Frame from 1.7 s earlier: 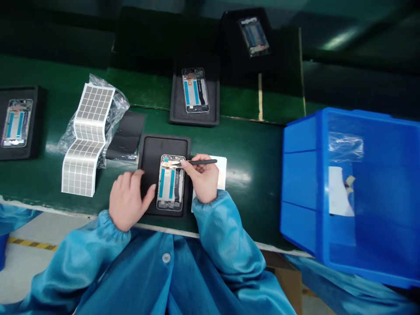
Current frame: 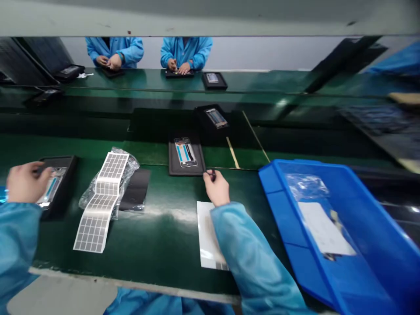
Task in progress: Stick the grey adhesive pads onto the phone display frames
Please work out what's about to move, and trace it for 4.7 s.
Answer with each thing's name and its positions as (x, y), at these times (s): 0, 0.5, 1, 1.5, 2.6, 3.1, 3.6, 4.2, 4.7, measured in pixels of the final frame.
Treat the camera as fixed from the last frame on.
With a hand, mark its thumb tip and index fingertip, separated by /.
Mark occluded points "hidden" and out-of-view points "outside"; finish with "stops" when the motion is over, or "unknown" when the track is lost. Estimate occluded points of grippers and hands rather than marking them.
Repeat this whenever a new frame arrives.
black tweezers: (211, 174) (212, 185) (241, 229) (229, 225) (228, 225) (241, 227) (206, 226) (196, 227) (196, 225)
black tray with phone display frame: (52, 186) (102, 184) stops
black tray with phone display frame: (186, 154) (180, 167) (171, 222) (171, 216) stops
grey adhesive pad: hidden hidden hidden hidden hidden (211, 223) (177, 230) (169, 232) (171, 230)
left hand: (59, 168)/(51, 171) (168, 178)/(165, 181) (169, 242)/(164, 224) (209, 237)/(207, 212) (209, 236)/(207, 211) (210, 237)/(207, 211) (175, 231)/(172, 228) (168, 231)/(166, 235) (167, 230)/(167, 231)
right hand: (202, 171)/(206, 173) (199, 186)/(203, 193) (229, 225)/(229, 228) (217, 224)/(220, 220) (216, 222)/(220, 220) (224, 224)/(231, 223) (189, 227)/(195, 225) (181, 230)/(187, 226) (179, 226)/(186, 225)

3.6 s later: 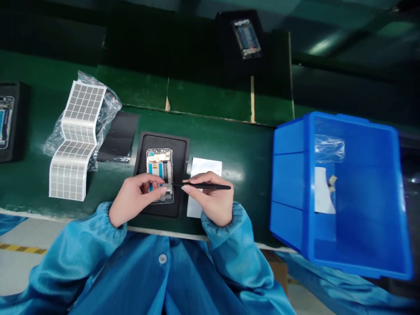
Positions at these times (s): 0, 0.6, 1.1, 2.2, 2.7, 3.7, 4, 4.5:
black tweezers: (203, 186) (190, 185) (190, 183) (181, 161) stops
grey adhesive pad: (167, 187) (159, 188) (162, 188) (161, 166) stops
left hand: (165, 188)/(162, 184) (156, 187)/(155, 190) (155, 186)/(156, 187) (149, 178)/(150, 169) stops
right hand: (182, 186)/(190, 183) (171, 187)/(179, 183) (170, 183)/(179, 181) (163, 162)/(175, 162) stops

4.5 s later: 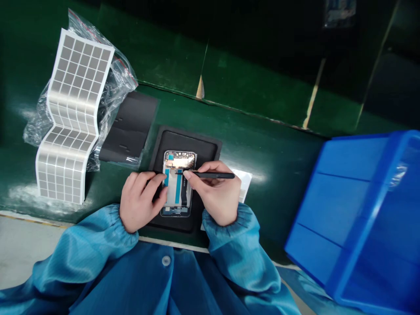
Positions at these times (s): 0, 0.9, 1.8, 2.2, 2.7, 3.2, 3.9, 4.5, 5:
black tweezers: (209, 175) (209, 175) (212, 176) (213, 174) (212, 173) (214, 173) (212, 173) (214, 172) (225, 173)
black tray with phone display frame: (184, 180) (184, 180) (184, 180) (184, 180) (184, 180) (184, 180) (184, 180) (175, 183) (174, 179)
left hand: (163, 187)/(165, 176) (168, 189)/(171, 171) (168, 189)/(173, 170) (169, 196)/(173, 174) (164, 197)/(170, 177) (165, 197)/(168, 179) (164, 195)/(173, 174) (149, 196)/(140, 184) (142, 192)/(136, 194)
right hand: (185, 171)/(199, 172) (185, 171)/(199, 172) (188, 173)/(203, 172) (189, 173)/(206, 170) (192, 171)/(206, 168) (193, 173)/(205, 168) (194, 173)/(206, 168) (197, 171)/(208, 168) (207, 170)/(216, 165)

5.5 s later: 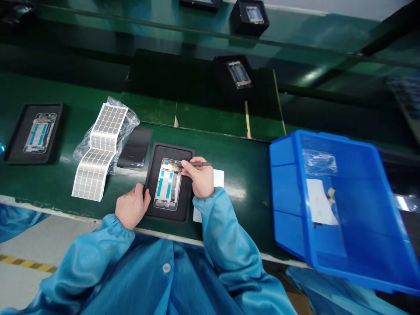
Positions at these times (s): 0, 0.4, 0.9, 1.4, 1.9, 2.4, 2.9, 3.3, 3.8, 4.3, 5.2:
black tweezers: (196, 164) (214, 160) (204, 163) (252, 163) (255, 167) (256, 165) (232, 192) (207, 219) (244, 226) (247, 190) (247, 190)
black tray with phone display frame: (169, 183) (162, 183) (36, 130) (47, 129) stops
black tray with phone display frame: (236, 75) (236, 75) (236, 75) (236, 75) (242, 72) (232, 85) (214, 150) (172, 182) (170, 183) (172, 180) (172, 180)
left hand: (145, 191)/(140, 193) (127, 186)/(126, 186) (2, 137)/outside (174, 95)/(168, 96) (232, 89)/(223, 89) (215, 97)/(211, 101) (174, 129)/(178, 127) (175, 142)/(172, 140) (195, 156)/(203, 150) (213, 196)/(220, 179) (213, 196)/(222, 179)
right hand: (182, 161)/(191, 162) (207, 158)/(210, 160) (191, 161)/(197, 160) (240, 156)/(245, 160) (248, 159)/(246, 160) (248, 159)/(248, 159) (259, 141)/(239, 155) (192, 218)/(190, 224) (249, 213)/(235, 227) (232, 188)/(235, 184) (231, 187)/(236, 185)

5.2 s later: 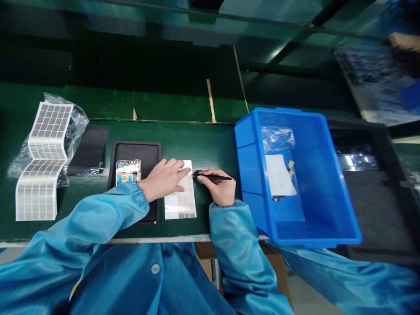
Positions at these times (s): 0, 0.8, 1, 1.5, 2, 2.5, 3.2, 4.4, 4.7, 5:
black tweezers: (213, 177) (219, 178) (213, 182) (176, 183) (159, 184) (149, 172) (148, 176) stops
grey adhesive pad: hidden (189, 178) (175, 182) (141, 189) (131, 190) (128, 176) stops
left hand: (182, 188)/(189, 169) (182, 188)/(189, 169) (176, 187)/(177, 169) (141, 188)/(140, 190) (129, 189)/(129, 189) (115, 192)/(109, 202) (121, 194)/(118, 183) stops
right hand: (198, 177)/(202, 174) (202, 176)/(210, 176) (195, 180)/(203, 178) (156, 185)/(166, 181) (142, 185)/(152, 183) (131, 173)/(142, 173) stops

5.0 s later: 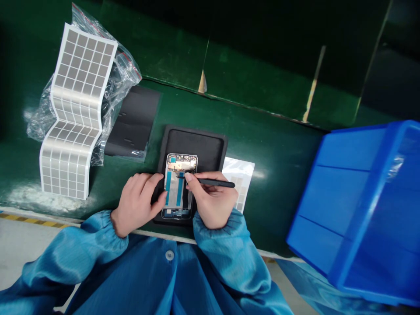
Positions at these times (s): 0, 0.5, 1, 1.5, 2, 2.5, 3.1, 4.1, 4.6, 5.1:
black tweezers: (209, 182) (208, 182) (207, 181) (207, 181) (207, 181) (207, 181) (207, 181) (221, 182) stops
left hand: (164, 191)/(161, 177) (164, 191)/(161, 176) (164, 190)/(162, 176) (164, 192)/(162, 177) (163, 191)/(166, 175) (165, 193)/(172, 174) (164, 192)/(166, 172) (166, 189)/(178, 174) (167, 191)/(174, 175) (167, 190)/(178, 174)
right hand: (187, 174)/(194, 177) (186, 174)/(193, 176) (186, 174)/(193, 176) (186, 174)/(193, 176) (186, 174)/(193, 176) (186, 173)/(193, 176) (186, 174)/(193, 176) (200, 174)/(207, 175) stops

